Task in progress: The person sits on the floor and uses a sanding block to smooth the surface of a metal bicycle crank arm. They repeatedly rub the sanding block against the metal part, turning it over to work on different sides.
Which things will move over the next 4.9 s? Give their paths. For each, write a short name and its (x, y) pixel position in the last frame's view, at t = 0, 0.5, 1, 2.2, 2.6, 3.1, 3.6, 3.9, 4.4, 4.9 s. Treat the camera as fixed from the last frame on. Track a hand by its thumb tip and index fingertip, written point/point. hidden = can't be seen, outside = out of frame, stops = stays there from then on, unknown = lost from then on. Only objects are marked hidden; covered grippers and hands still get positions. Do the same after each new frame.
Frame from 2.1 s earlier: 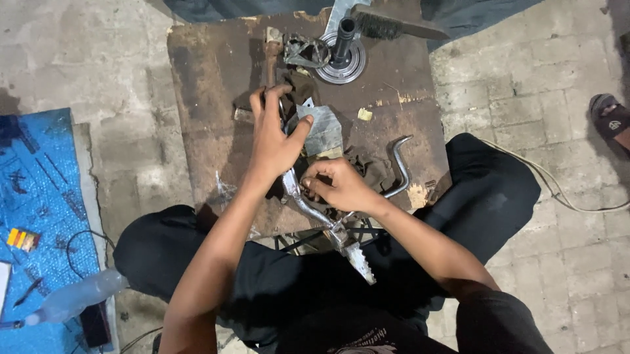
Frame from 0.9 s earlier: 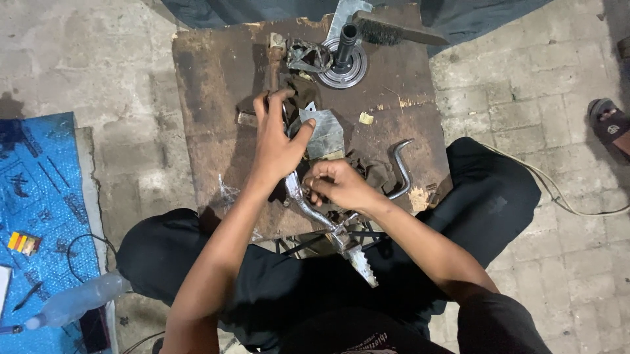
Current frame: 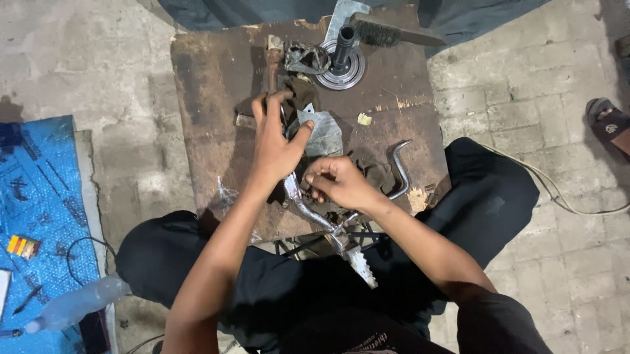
right hand: (310, 177)/(308, 180) (308, 186)/(306, 187) (307, 192)/(303, 188) (309, 198)/(304, 192) (308, 193)/(306, 198) (310, 198)/(304, 199) (307, 195)/(303, 191) (311, 197)/(308, 200) (313, 194)/(306, 201) (313, 192)/(310, 190)

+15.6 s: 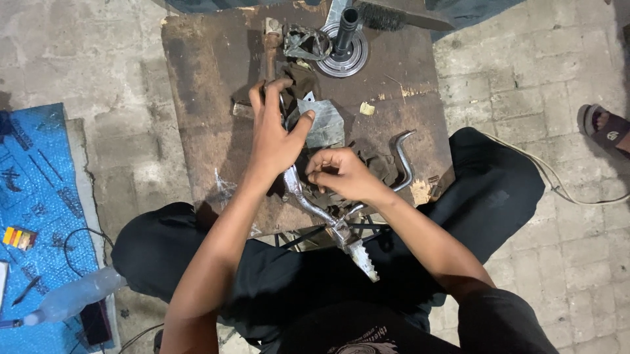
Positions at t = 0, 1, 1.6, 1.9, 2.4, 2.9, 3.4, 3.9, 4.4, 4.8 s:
right hand: (313, 178)/(308, 172) (314, 179)/(311, 189) (312, 182)/(311, 191) (315, 173)/(311, 178) (312, 182)/(306, 180) (310, 189)/(306, 184) stops

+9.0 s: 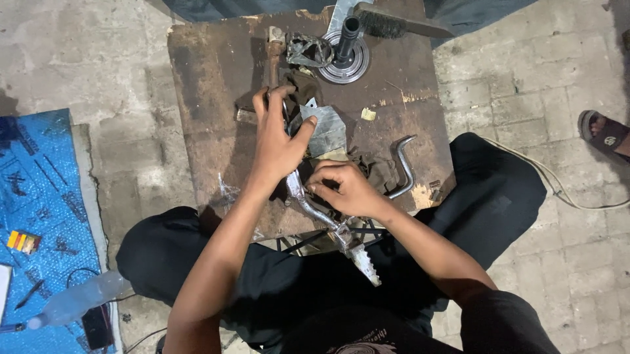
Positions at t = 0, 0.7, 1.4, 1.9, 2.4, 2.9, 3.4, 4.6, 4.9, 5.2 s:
right hand: (311, 186)/(311, 188) (318, 190)/(310, 196) (322, 199)/(312, 201) (321, 198)/(311, 200) (320, 187)/(315, 185) (316, 195)/(311, 185) (319, 192)/(312, 186) (322, 196)/(314, 188) (317, 194)/(314, 193) (317, 191)/(313, 193)

